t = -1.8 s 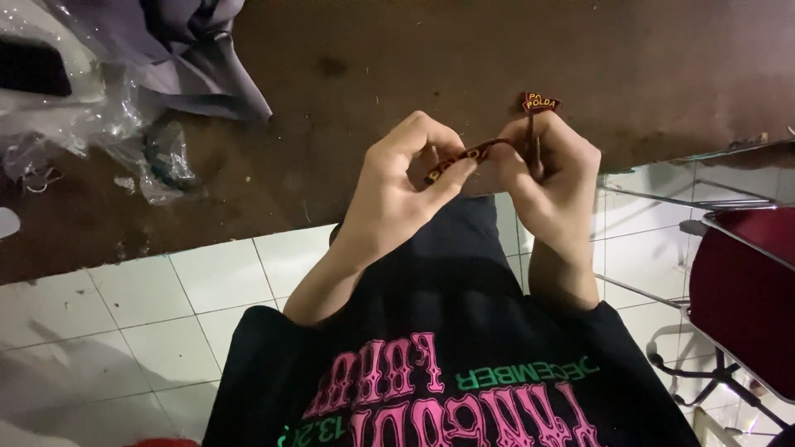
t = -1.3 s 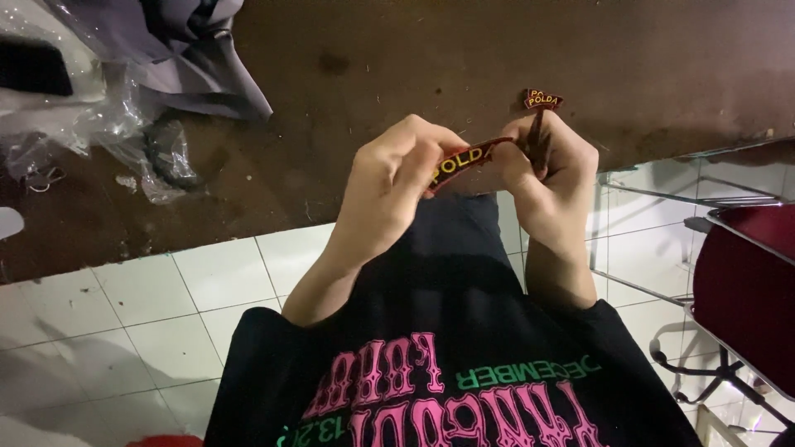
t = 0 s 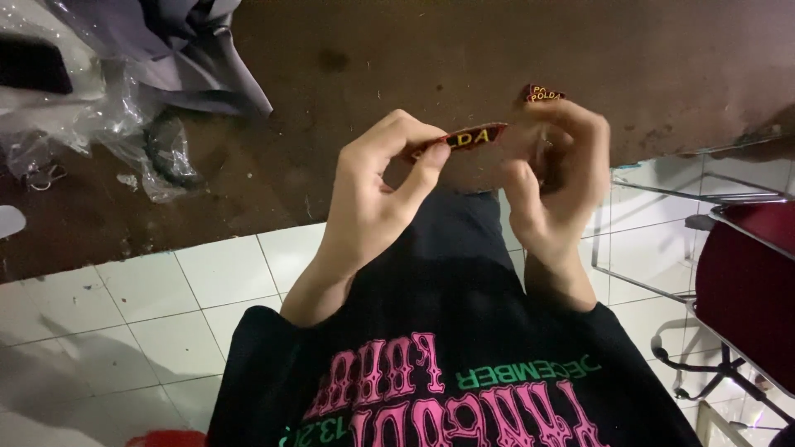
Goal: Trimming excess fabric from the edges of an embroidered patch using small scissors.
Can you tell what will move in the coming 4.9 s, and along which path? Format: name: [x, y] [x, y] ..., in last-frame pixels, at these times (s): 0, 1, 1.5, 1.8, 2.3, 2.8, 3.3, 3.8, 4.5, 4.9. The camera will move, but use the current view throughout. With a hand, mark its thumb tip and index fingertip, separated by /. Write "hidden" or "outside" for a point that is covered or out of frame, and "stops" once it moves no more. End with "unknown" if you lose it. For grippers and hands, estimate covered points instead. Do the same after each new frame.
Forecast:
small thread-snip scissors: [543, 151] [490, 174] [490, 176] [486, 178] [483, 175] [478, 171] [474, 166] [486, 166] stops
left hand: [445, 148]/[452, 156] [444, 150]/[453, 162] [448, 156]/[446, 167] [447, 157]/[437, 171] [450, 157]/[456, 164] [445, 152]/[451, 157] [443, 147]/[445, 148] [439, 145]/[449, 142] stops
right hand: [519, 153]/[535, 115] [473, 166]/[500, 159] [468, 167]/[496, 163] [463, 166]/[489, 166] [457, 181]/[466, 163] [460, 161]/[466, 151] [463, 156]/[469, 141] [464, 163]/[474, 144] [471, 169]/[472, 151] [476, 162]/[473, 144]

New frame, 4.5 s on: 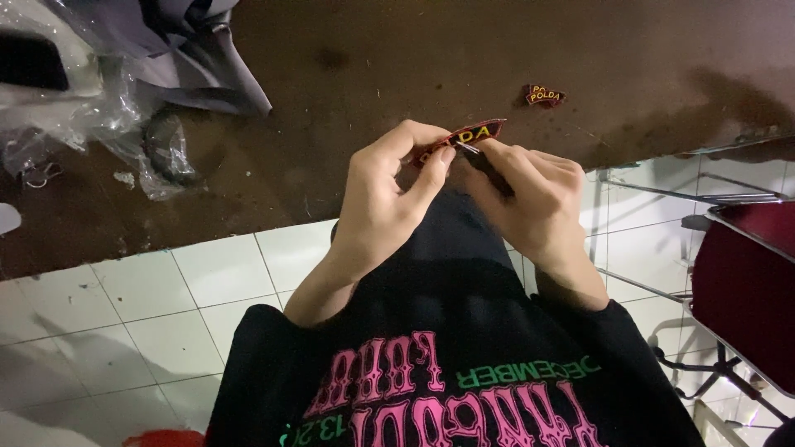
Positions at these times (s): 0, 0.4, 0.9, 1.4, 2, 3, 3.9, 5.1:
small thread-snip scissors: [486, 168] [489, 167] [542, 135] [543, 135] [551, 143] [495, 154] [518, 155] [499, 150]
curved red embroidered POLDA patch: [457, 138] [456, 136] [471, 140] [471, 135] [482, 139] [459, 155] [468, 155] [445, 148]
left hand: [447, 147]/[457, 139] [445, 146]/[455, 138] [424, 128]/[428, 149] [406, 115]/[424, 147] [364, 90]/[399, 147] [461, 160]/[468, 150] [445, 144]/[458, 130] [449, 153]/[461, 144]
right hand: [471, 167]/[473, 149] [476, 160]/[474, 142] [509, 139]/[505, 136] [507, 134]/[506, 135] [516, 142]/[518, 149] [474, 168]/[486, 158] [474, 152]/[476, 161] [494, 149]/[491, 135]

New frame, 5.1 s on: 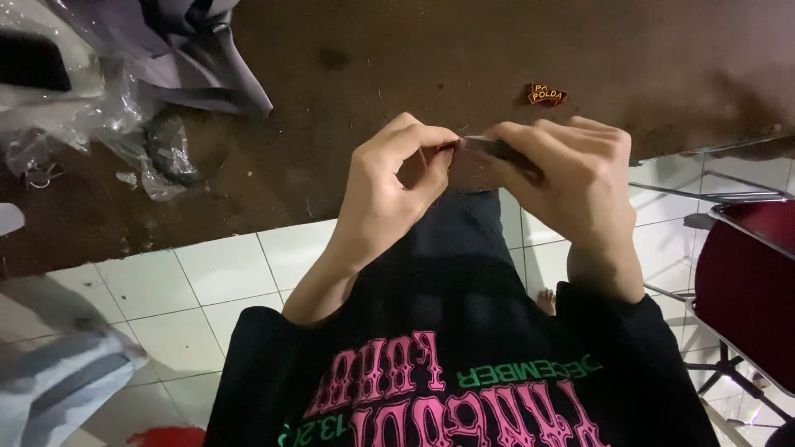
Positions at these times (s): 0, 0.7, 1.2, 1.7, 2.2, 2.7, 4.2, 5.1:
small thread-snip scissors: [499, 150] [506, 163] [494, 147] [477, 161] [479, 159] [519, 147] [568, 87] hidden
curved red embroidered POLDA patch: [445, 149] [455, 138] [460, 158] [459, 157] [463, 157] [469, 165] hidden hidden
left hand: [449, 153]/[461, 144] [429, 136]/[433, 121] [467, 156]/[470, 136] [463, 152]/[466, 143] [475, 158]/[477, 150] [480, 162]/[481, 156] [459, 117]/[457, 130] [414, 93]/[423, 108]
right hand: [494, 149]/[490, 136] [479, 161]/[477, 156] [476, 165]/[486, 133] [469, 168]/[469, 166] [471, 165]/[474, 169] [473, 154]/[481, 129] [546, 87]/[542, 94] outside

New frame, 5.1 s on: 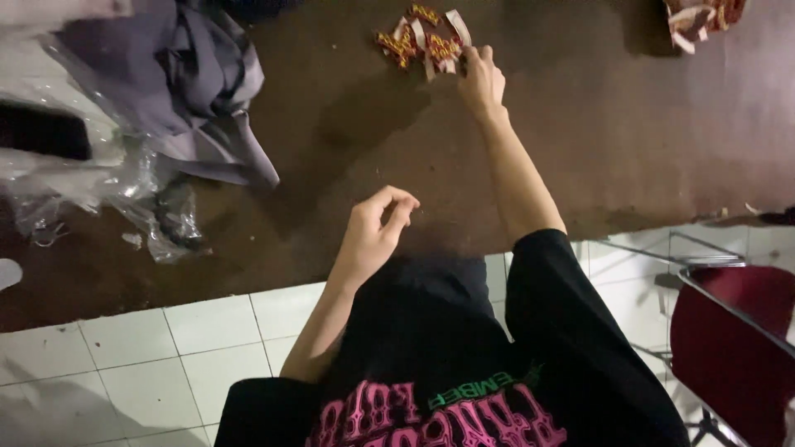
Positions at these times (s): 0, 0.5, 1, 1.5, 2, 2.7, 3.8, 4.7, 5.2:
small thread-snip scissors: hidden hidden [472, 214] [507, 216] [491, 230] [479, 238] [488, 236] [480, 248] [478, 248]
curved red embroidered POLDA patch: hidden [464, 66] [432, 198] [442, 224] [443, 231] [447, 232] [450, 229] stops
left hand: [410, 201]/[417, 211] [408, 198]/[415, 205] [427, 198]/[432, 195] [436, 221]/[442, 222] [438, 228]/[446, 221] [441, 237]/[448, 229] [434, 240]/[450, 232] stops
right hand: [462, 67]/[464, 52] [455, 72]/[474, 69] [432, 220]/[436, 206] [469, 214]/[485, 188] [476, 238]/[495, 221] [463, 244]/[477, 235] [474, 244]/[485, 231] [462, 250]/[484, 243] [467, 249]/[482, 248]

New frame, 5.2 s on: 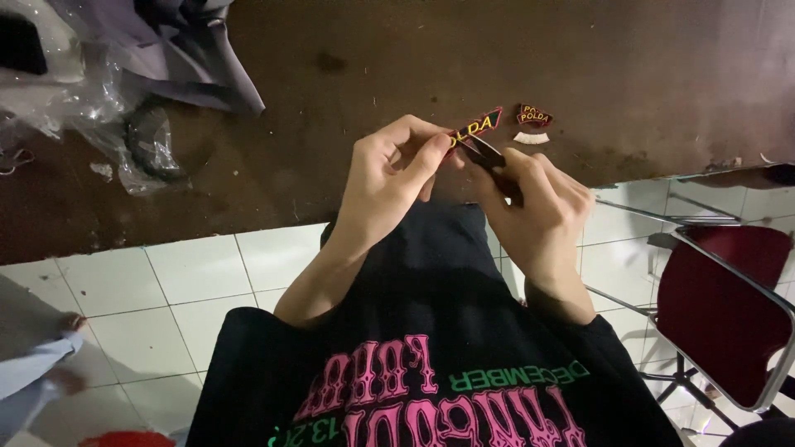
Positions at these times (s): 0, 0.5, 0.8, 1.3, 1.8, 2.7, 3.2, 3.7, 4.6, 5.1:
small thread-snip scissors: [489, 158] [485, 159] [484, 159] [481, 169] [480, 151] [489, 156] [524, 143] [552, 134] [492, 156] [487, 161]
curved red embroidered POLDA patch: [467, 130] [464, 133] [462, 138] [464, 144] [463, 134] [468, 135] [464, 152] [487, 142] [488, 135] [481, 128]
left hand: [447, 140]/[462, 139] [441, 143]/[447, 151] [437, 146]/[444, 159] [440, 151]/[445, 169] [446, 157]/[454, 141] [450, 155]/[457, 143] [464, 165]/[467, 155] [454, 162]/[461, 151] [448, 153]/[455, 159] [450, 143]/[460, 152]
right hand: [476, 160]/[495, 157] [474, 158]/[484, 151] [461, 163]/[480, 154] [464, 159]/[471, 155] [474, 155]/[478, 139] [476, 163]/[485, 142] [496, 142]/[490, 141] [514, 140]/[512, 145] [468, 165]/[495, 148] [468, 176]/[484, 146]

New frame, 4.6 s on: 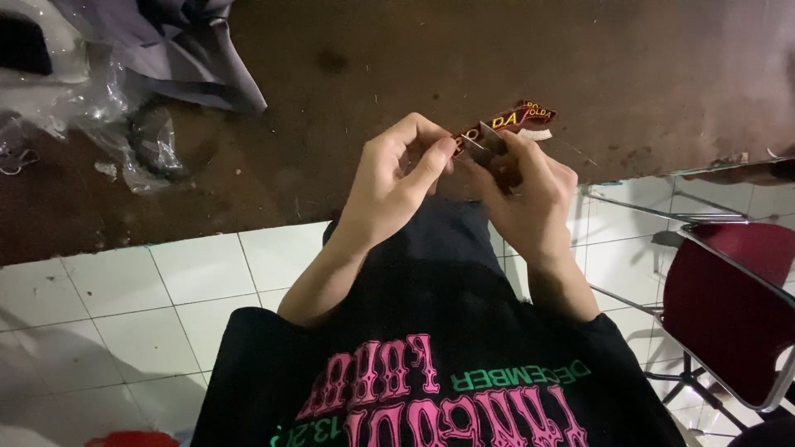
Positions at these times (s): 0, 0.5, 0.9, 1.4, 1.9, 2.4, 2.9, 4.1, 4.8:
small thread-snip scissors: [493, 149] [489, 154] [495, 160] [493, 155] [491, 157] [491, 158] [487, 158] [483, 154] [512, 156]
curved red embroidered POLDA patch: [489, 127] [482, 120] [485, 120] [487, 119] [486, 123] [481, 119] [486, 121] [480, 121] [465, 151]
left hand: [449, 145]/[456, 152] [450, 135]/[461, 145] [445, 132]/[455, 142] [451, 137]/[459, 132] [457, 142]/[459, 134] [454, 142]/[454, 132] [453, 140]/[455, 132] [452, 145]/[456, 132] [460, 156]/[465, 140]
right hand: [470, 159]/[497, 141] [469, 170]/[485, 139] [471, 167]/[490, 144] [474, 158]/[493, 141] [479, 159]/[493, 145] [475, 162]/[493, 146] [471, 159]/[489, 144] [466, 162]/[479, 142] [484, 154]/[500, 156]

